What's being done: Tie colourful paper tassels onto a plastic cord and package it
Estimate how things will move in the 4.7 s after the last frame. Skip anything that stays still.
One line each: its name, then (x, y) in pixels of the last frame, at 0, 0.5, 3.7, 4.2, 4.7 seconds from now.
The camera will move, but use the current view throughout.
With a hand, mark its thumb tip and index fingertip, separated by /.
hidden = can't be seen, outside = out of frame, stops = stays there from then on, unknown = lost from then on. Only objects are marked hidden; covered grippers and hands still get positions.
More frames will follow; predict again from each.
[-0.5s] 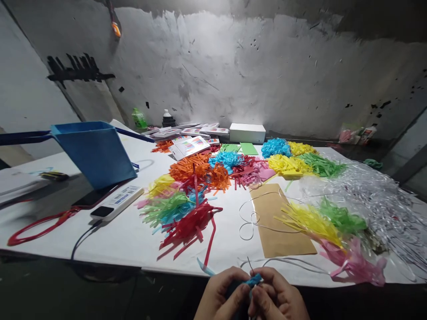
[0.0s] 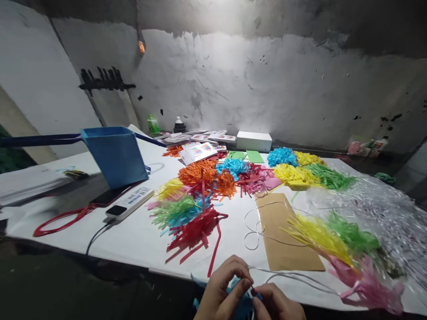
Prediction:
white plastic cord: (284, 275) (250, 270) hidden hidden hidden
green paper tassel: (172, 213) (172, 213) (171, 205) (159, 202) (149, 201)
left hand: (248, 279)/(251, 289) (226, 236)/(227, 246) (176, 195)/(181, 193) (165, 183)/(165, 184) (149, 177)/(151, 178)

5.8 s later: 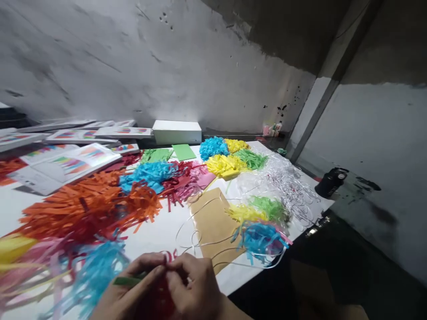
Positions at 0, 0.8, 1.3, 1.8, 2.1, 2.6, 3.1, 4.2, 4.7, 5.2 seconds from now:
white plastic cord: (195, 242) (186, 251) (184, 254) (182, 257) (177, 260) (167, 260) (183, 245) (159, 268) (167, 264) (185, 255)
red paper tassel: (160, 298) (176, 310) (168, 310) (167, 311) (166, 318) (178, 277) (243, 203) (239, 219) stops
green paper tassel: (130, 286) outside outside outside outside (113, 311) (86, 303) outside outside outside
left hand: (164, 266)/(161, 265) (179, 280)/(184, 278) (163, 281)/(168, 280) (166, 285)/(167, 287) (171, 292)/(177, 291) (94, 255)/(107, 261) (78, 254)/(86, 257) (36, 272)/(45, 282) (81, 265)/(92, 270) (145, 276)/(146, 285)
right hand: (169, 279)/(161, 281) (188, 269)/(181, 275) unknown

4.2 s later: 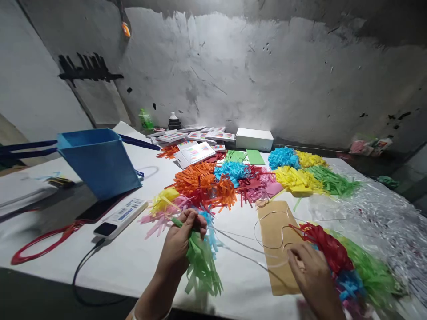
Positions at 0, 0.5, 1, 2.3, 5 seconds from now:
white plastic cord: (247, 249) (256, 250) (266, 251) (269, 248) (273, 249)
green paper tassel: (200, 262) (206, 265) (223, 295) (229, 293) (293, 240)
yellow paper tassel: (164, 200) (164, 200) (164, 200) (164, 200) (228, 239)
left hand: (200, 213)/(196, 219) (212, 219)/(213, 225) (238, 248)/(237, 256) (240, 259)/(238, 265) (232, 250)/(226, 247)
right hand: (293, 252)/(289, 256) (351, 257)/(345, 244) (240, 256)/(237, 267) (250, 273)/(242, 276) (245, 264)/(240, 259)

